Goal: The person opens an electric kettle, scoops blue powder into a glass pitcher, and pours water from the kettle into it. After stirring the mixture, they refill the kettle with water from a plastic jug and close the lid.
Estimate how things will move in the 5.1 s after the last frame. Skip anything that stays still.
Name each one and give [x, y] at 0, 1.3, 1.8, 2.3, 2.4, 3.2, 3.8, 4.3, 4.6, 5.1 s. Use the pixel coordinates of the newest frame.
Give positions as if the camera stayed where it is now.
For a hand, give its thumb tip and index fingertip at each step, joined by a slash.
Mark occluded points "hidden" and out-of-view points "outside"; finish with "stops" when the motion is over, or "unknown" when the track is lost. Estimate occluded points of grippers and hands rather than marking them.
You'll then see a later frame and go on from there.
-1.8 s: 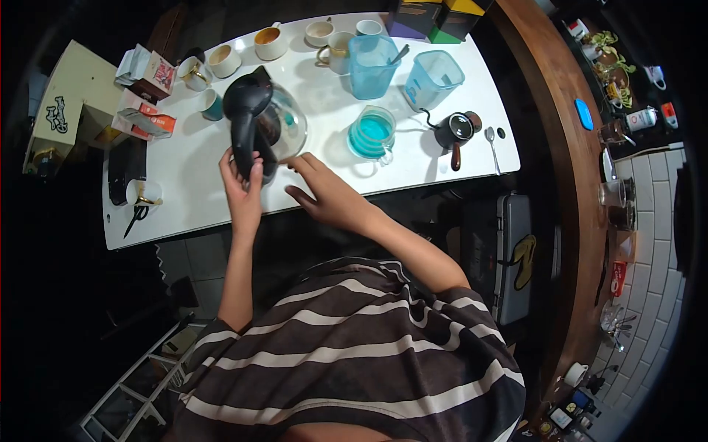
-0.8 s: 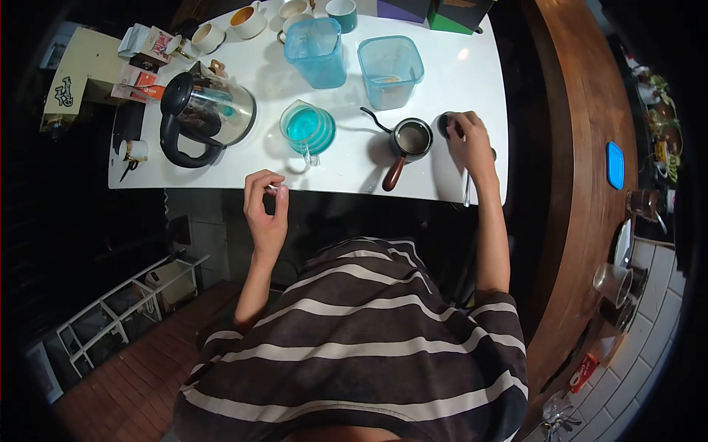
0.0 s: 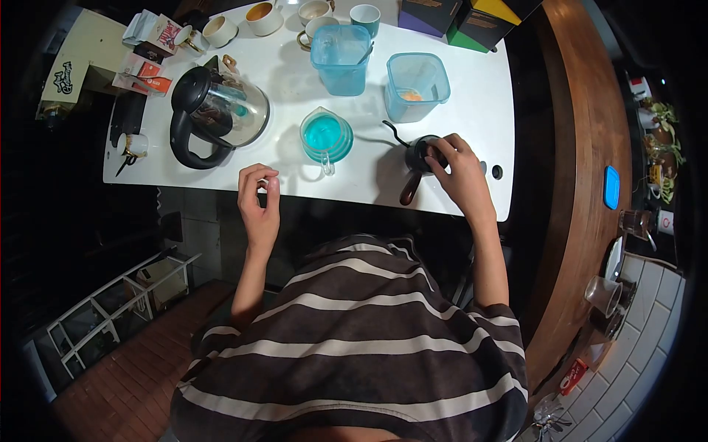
small glass pitcher with turquoise base: [326, 136] [326, 136] [327, 136] [328, 136] [328, 139] [324, 161] [326, 163] [323, 162] [324, 155] [320, 146]
metal spoon: [476, 190] [476, 190] [478, 184] [483, 182] [494, 182] [339, 161] [328, 173] [327, 153] [343, 150] [340, 138]
left hand: [275, 175]/[275, 171] [322, 158]/[303, 123] [341, 155]/[316, 110] [346, 148]/[320, 112] [345, 150]/[319, 114] [338, 177]/[312, 129] [345, 180]/[317, 129] [344, 178]/[315, 128] [345, 170]/[313, 127] [337, 155]/[307, 121]
right hand: [432, 158]/[432, 143] [425, 186]/[412, 186] [476, 202]/[483, 202] [483, 202]/[486, 201] [494, 204]/[496, 201] [356, 182]/[347, 161] [351, 176]/[339, 166] [339, 159]/[335, 147] [345, 155]/[353, 124] [406, 111]/[410, 44]

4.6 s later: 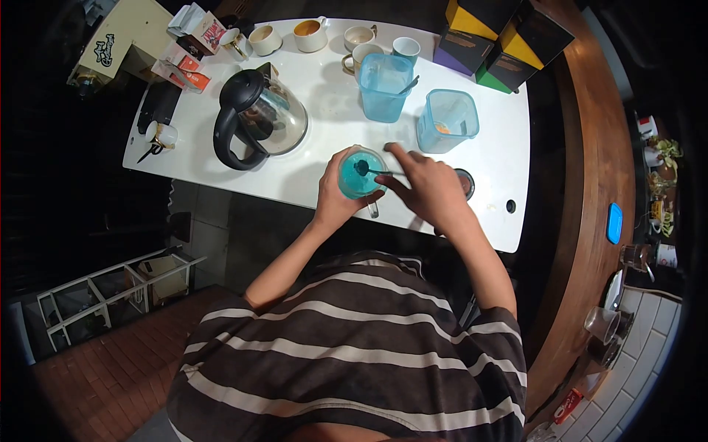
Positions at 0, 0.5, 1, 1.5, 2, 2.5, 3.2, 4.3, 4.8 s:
steel electric kettle with black lid and handle: [262, 116] [262, 116] [262, 116] [262, 116] [262, 116] [262, 116] [262, 116] [259, 118] [205, 171]
small glass pitcher with turquoise base: [362, 173] [356, 165] [372, 155] stops
translucent blue plastic container: [447, 120] [444, 120] [487, 112] [491, 118] stops
translucent blue plastic container with scoop: [385, 86] [385, 86] [385, 86] [385, 86] [384, 87] [438, 82] [448, 89] stops
left hand: [380, 190]/[356, 146] [372, 176]/[348, 140] [388, 166]/[364, 131] [361, 183]/[335, 142] [357, 180]/[337, 150] [358, 181]/[340, 153] [288, 206]/[273, 193] [219, 138]/[229, 153] [190, 210]/[192, 208]
right hand: [387, 175]/[397, 148] [440, 142]/[450, 83] [483, 124]/[500, 77] [443, 115]/[454, 47] [394, 103]/[370, 50] [450, 95]/[431, 43] [364, 166]/[363, 138] [217, 111]/[227, 91] [174, 197]/[162, 185]

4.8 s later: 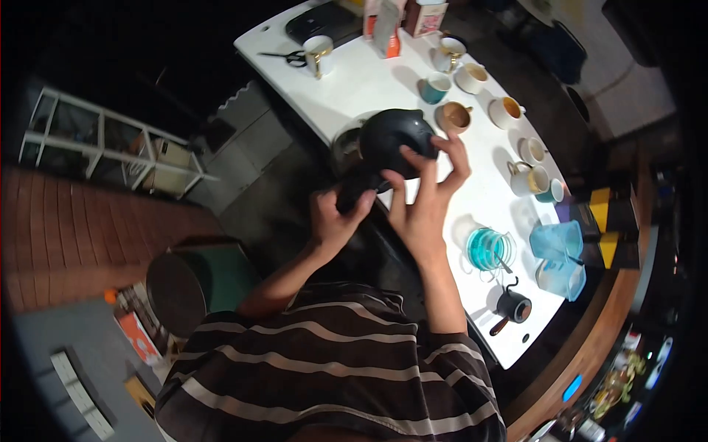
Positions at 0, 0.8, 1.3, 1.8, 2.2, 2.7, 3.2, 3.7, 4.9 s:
steel electric kettle with black lid and handle: [382, 150] [235, 212] [263, 201] [266, 202] [277, 200] [275, 198] [278, 191] [283, 187] [285, 186]
large plastic jug with flower print: hidden hidden [332, 151] [332, 154] [334, 151] [321, 153] [309, 175] [302, 179] [302, 180]
left hand: [370, 189]/[364, 184] [245, 243]/[242, 238] [255, 217]/[256, 218] [262, 223]/[265, 223] [266, 213]/[269, 215] [268, 209]/[269, 211] [277, 203]/[274, 202] [283, 200]/[280, 202] [283, 202]/[280, 206]
right hand: [387, 171]/[401, 153] [224, 250]/[211, 236] [339, 162]/[352, 158] [342, 153]/[344, 161] [345, 150]/[345, 160] [338, 146]/[340, 156] [324, 157]/[330, 166] [309, 158]/[318, 167] [299, 159]/[312, 165]

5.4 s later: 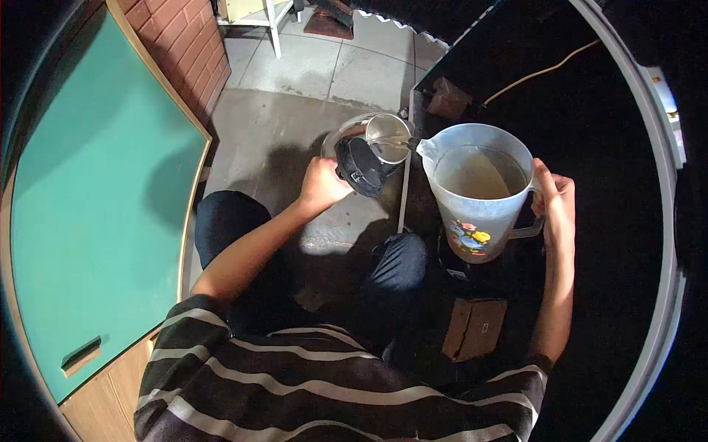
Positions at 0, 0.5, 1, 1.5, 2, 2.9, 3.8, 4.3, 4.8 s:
right hand: [536, 156]/[539, 192] [538, 149]/[541, 188] [536, 147]/[543, 188] [535, 140]/[543, 180] [532, 136]/[542, 179] [525, 136]/[535, 180] [523, 139]/[531, 181] [525, 141]/[527, 179] [524, 139]/[526, 177]

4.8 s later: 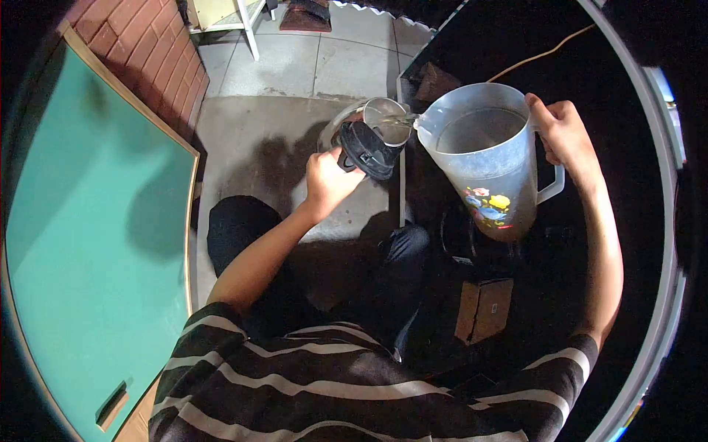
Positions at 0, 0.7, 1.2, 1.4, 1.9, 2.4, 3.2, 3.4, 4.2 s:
steel electric kettle with black lid and handle: [368, 135] [372, 127] [372, 125] [375, 125] [379, 126] stops
large plastic jug with flower print: [482, 159] [484, 159] [489, 160] [488, 160] [487, 160] [490, 159] [490, 159] [488, 159] [461, 163]
left hand: [368, 162]/[353, 152] [373, 150]/[355, 143] [374, 145]/[358, 137] [378, 144]/[362, 136] [383, 148]/[364, 141] [381, 149]/[362, 145] [374, 147]/[363, 139] [380, 144]/[362, 140] [370, 145]/[363, 136]
right hand: [526, 91]/[536, 132] [529, 90]/[539, 134] [532, 88]/[541, 135] [534, 88]/[542, 135] [532, 87]/[540, 132] [531, 85]/[542, 130] [532, 85]/[541, 129] [534, 87]/[544, 132] [515, 163]/[506, 185]

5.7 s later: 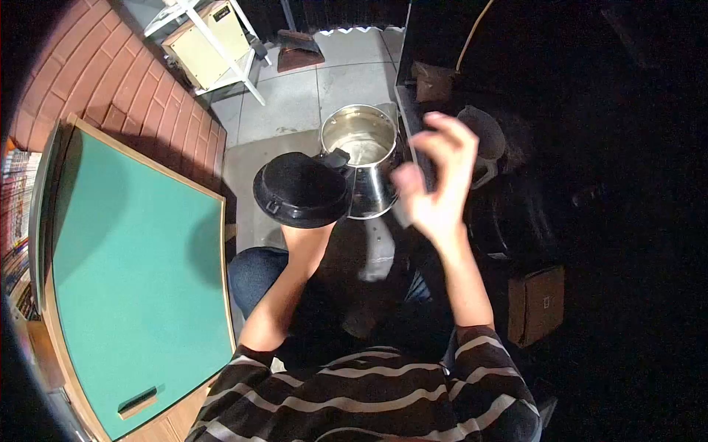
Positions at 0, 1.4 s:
right hand: [403, 167]/[420, 139] [363, 103]/[360, 114]

